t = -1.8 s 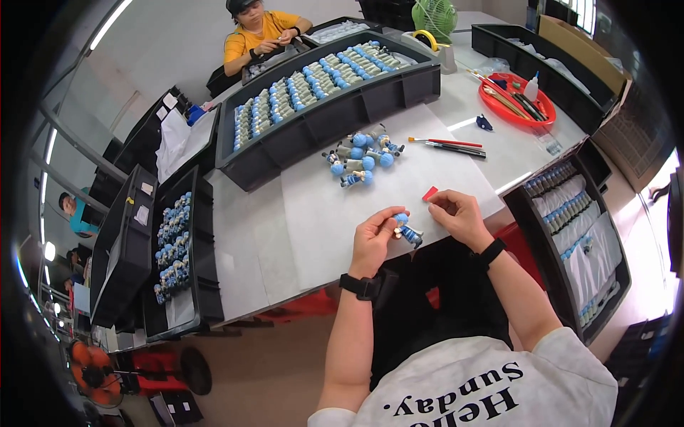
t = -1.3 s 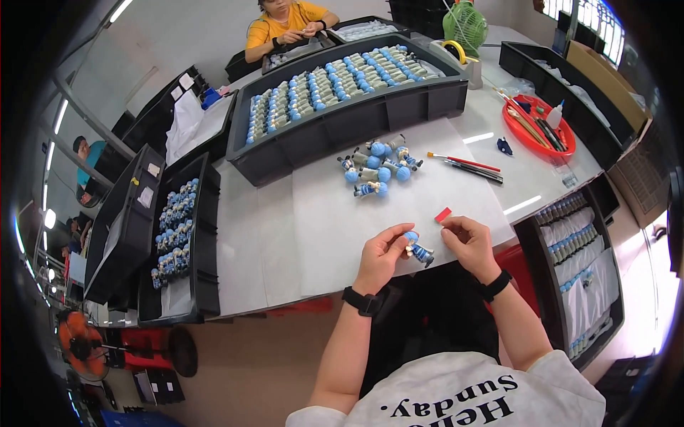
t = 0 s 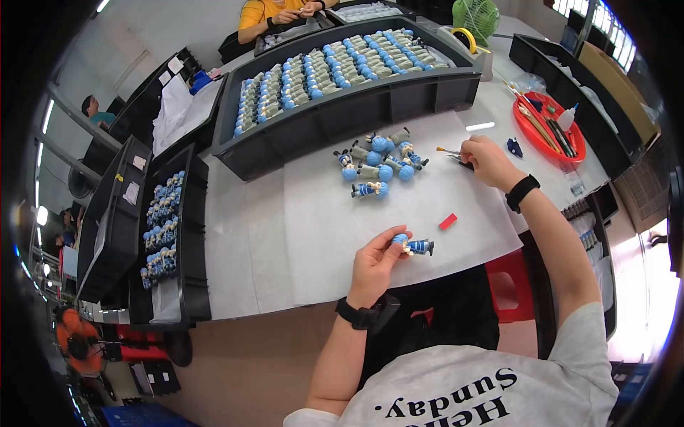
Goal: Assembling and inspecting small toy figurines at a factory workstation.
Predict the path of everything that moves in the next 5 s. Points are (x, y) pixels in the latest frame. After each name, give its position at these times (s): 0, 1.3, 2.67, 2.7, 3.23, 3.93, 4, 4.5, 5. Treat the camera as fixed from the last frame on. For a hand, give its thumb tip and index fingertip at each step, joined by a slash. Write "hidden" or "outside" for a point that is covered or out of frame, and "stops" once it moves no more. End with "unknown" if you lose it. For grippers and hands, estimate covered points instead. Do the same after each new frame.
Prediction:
red-handled paintbrush: (457, 154) (477, 263) (472, 183) stops
black utility knife: (467, 164) (467, 164) (479, 167) (476, 176) (472, 207) (464, 246) stops
left hand: (400, 243)/(406, 226) (405, 250)/(404, 232) (407, 251)/(408, 235) (406, 251)/(407, 235) (411, 254)/(408, 236) stops
right hand: (475, 162)/(469, 161) (440, 261)/(441, 255) (489, 181)/(478, 155) (483, 190)/(473, 165) (436, 251)/(449, 245) (432, 251)/(453, 248) stops

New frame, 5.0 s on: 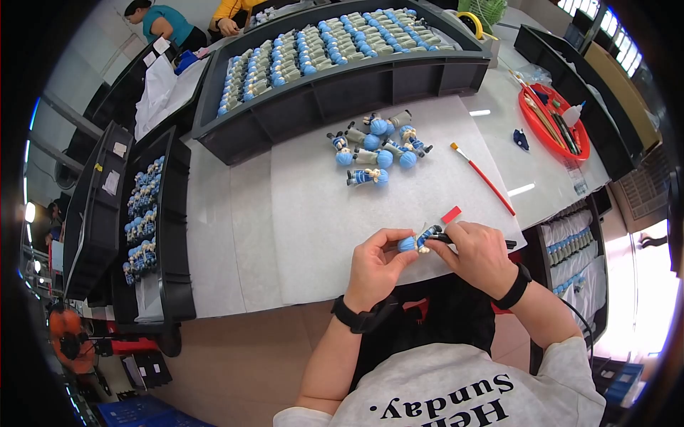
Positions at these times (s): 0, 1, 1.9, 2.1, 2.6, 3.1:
blue-haired toy figurine: hidden hidden (409, 235) (409, 236) (408, 246) (410, 252)
black utility knife: (469, 240) (469, 242) (463, 265) (479, 183) (467, 140) (467, 140)
right hand: (433, 244)/(458, 244) (434, 246)/(458, 244) (453, 267)/(438, 246) (475, 191)/(468, 165) (466, 128)/(463, 111) (476, 100)/(480, 96)

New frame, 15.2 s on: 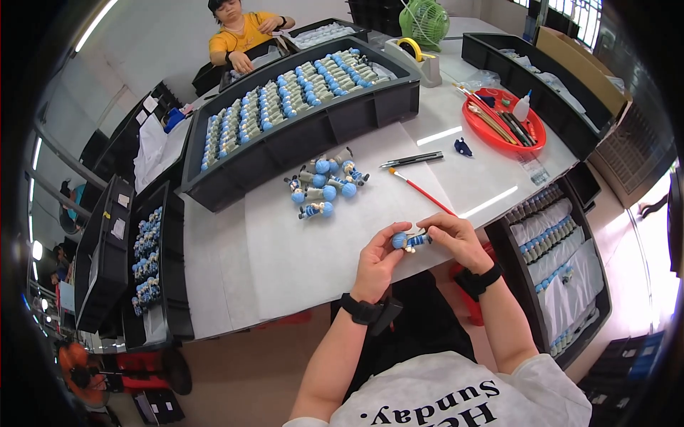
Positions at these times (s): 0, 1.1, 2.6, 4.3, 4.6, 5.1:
blue-haired toy figurine: (411, 241) (411, 232) (564, 336) hidden hidden hidden
left hand: (403, 252)/(406, 224) (389, 233)/(400, 236) (377, 237)/(381, 239) (356, 284)/(358, 274) (348, 327)/(343, 317) (343, 303)/(337, 289)
right hand: (430, 230)/(421, 226) (431, 230)/(422, 224) (567, 342)/(569, 338) (388, 285)/(384, 275) (423, 277)/(420, 264) (426, 255)/(424, 245)

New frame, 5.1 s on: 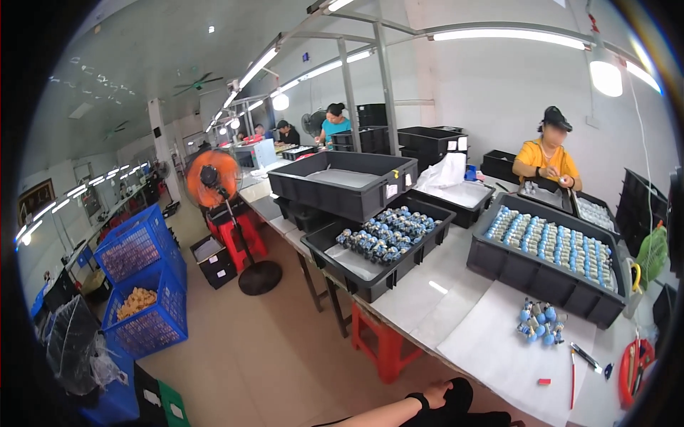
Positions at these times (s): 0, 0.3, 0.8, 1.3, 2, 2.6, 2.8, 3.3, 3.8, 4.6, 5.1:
blue-haired toy figurine: (526, 331) (526, 331) (526, 331) (526, 331) (526, 331) (526, 331) (526, 331) (528, 329) (505, 369) (517, 368) (518, 365)
left hand: (442, 399)/(450, 388) (446, 401)/(450, 395) outside (417, 425)/(427, 416) (417, 410)/(425, 404) (469, 352)/(468, 351) (503, 316)/(507, 312) (515, 342)/(521, 339) (510, 376)/(515, 367) (523, 360)/(528, 355) (516, 356)/(525, 349)
right hand: outside/(509, 424) outside outside outside outside (564, 385)/(570, 374) (571, 388)/(577, 376) (567, 378)/(573, 365) (531, 384)/(540, 367) (513, 380)/(526, 366) (515, 379)/(525, 369)

